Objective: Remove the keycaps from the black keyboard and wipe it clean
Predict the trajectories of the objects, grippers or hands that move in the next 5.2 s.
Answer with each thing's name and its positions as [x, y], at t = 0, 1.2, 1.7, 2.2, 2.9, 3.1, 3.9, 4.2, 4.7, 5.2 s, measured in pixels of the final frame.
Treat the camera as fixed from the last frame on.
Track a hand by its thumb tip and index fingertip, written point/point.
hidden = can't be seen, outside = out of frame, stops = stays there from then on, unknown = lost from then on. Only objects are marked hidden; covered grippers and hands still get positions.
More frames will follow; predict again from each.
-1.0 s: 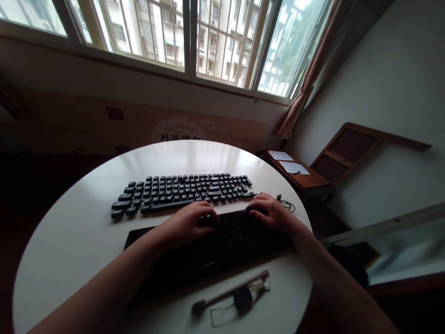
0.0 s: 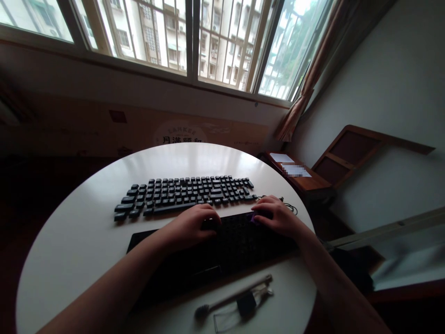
purple cleaning cloth: [257, 217] [272, 225] [302, 219] [323, 229] [256, 222] [256, 223] [257, 224] [256, 223] [279, 216] [292, 243]
right hand: [256, 218]/[252, 212] [268, 230]/[262, 222] [330, 201]/[326, 199] [304, 203]/[302, 200] [254, 216]/[245, 213] [253, 216]/[246, 214] [253, 215]/[246, 215] [252, 214]/[246, 215] [268, 198]/[262, 197] [310, 234]/[297, 228]

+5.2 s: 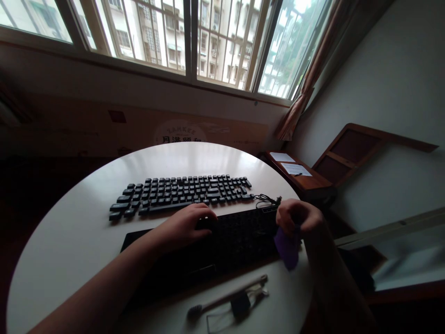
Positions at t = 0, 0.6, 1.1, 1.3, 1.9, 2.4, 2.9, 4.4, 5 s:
purple cleaning cloth: [288, 243] [267, 232] [262, 231] [261, 229] [259, 231] [262, 230] [260, 227] [257, 223] [276, 226]
right hand: [305, 234]/[293, 227] [262, 222]/[255, 219] [253, 216]/[251, 213] [254, 212]/[253, 208] [257, 226]/[253, 224] [264, 226]/[256, 219] [257, 213]/[253, 214] [258, 227]/[253, 229] [282, 215]/[277, 214]

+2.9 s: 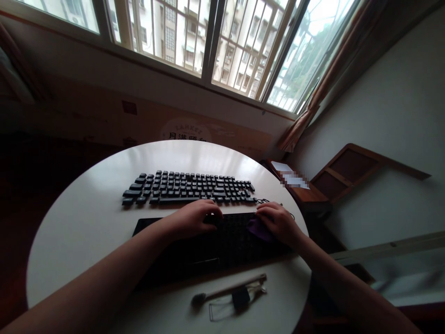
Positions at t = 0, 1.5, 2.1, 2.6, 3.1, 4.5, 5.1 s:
purple cleaning cloth: [261, 228] [259, 224] [278, 229] [364, 255] [304, 237] [278, 218] [288, 223]
right hand: [260, 215]/[256, 216] [260, 228]/[255, 229] [285, 219]/[280, 217] [374, 231]/[369, 226] [314, 243]/[310, 240] [284, 226]/[279, 213] [288, 232]/[276, 208]

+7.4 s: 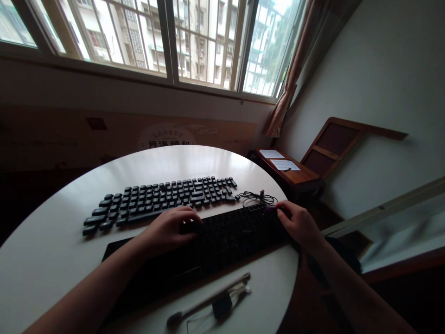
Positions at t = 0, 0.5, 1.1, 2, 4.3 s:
left hand: [195, 234]/[201, 227] [198, 237]/[205, 230] [194, 239]/[202, 231] [194, 240]/[202, 233] [134, 265]/[148, 239]
right hand: [278, 211]/[273, 209] [278, 209]/[272, 211] [244, 199]/[239, 193] [235, 200]/[229, 193] [272, 219]/[267, 217]

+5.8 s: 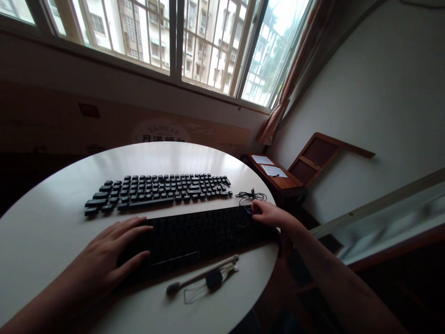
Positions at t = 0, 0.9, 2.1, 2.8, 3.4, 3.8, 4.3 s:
purple cleaning cloth: [252, 212] [257, 213] [260, 210] [283, 203] [250, 215] [267, 214] [223, 204]
left hand: [143, 255]/[150, 230] [148, 254]/[152, 231] [145, 251]/[151, 230] [138, 249]/[149, 228] [145, 254]/[149, 230] [142, 255]/[149, 231] [102, 237]/[114, 237]
right hand: [255, 217]/[254, 214] [254, 216]/[255, 214] [256, 212]/[258, 210] [301, 199]/[300, 191] [254, 219]/[252, 216] [274, 212]/[268, 208] [229, 204]/[222, 201]

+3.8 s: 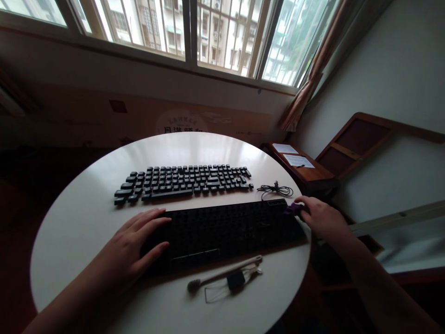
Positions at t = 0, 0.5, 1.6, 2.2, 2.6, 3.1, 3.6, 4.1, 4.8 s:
purple cleaning cloth: [293, 210] [244, 198] [249, 190] [194, 227] [218, 227] [210, 233] [218, 231] [215, 230] [214, 229]
left hand: [164, 245]/[170, 222] [124, 228]/[135, 228] [127, 226]/[136, 224] [153, 234]/[163, 219] [147, 231]/[161, 219] [102, 224]/[119, 216] [104, 225]/[118, 219] [114, 226]/[127, 223] [120, 227]/[132, 224]
right hand: [303, 209]/[295, 203] [251, 198]/[242, 195] [254, 173]/[253, 172] [205, 229]/[192, 233] [228, 222]/[225, 230] [215, 243]/[221, 241] [219, 235]/[222, 226] [209, 230]/[211, 230] [215, 213]/[216, 216]

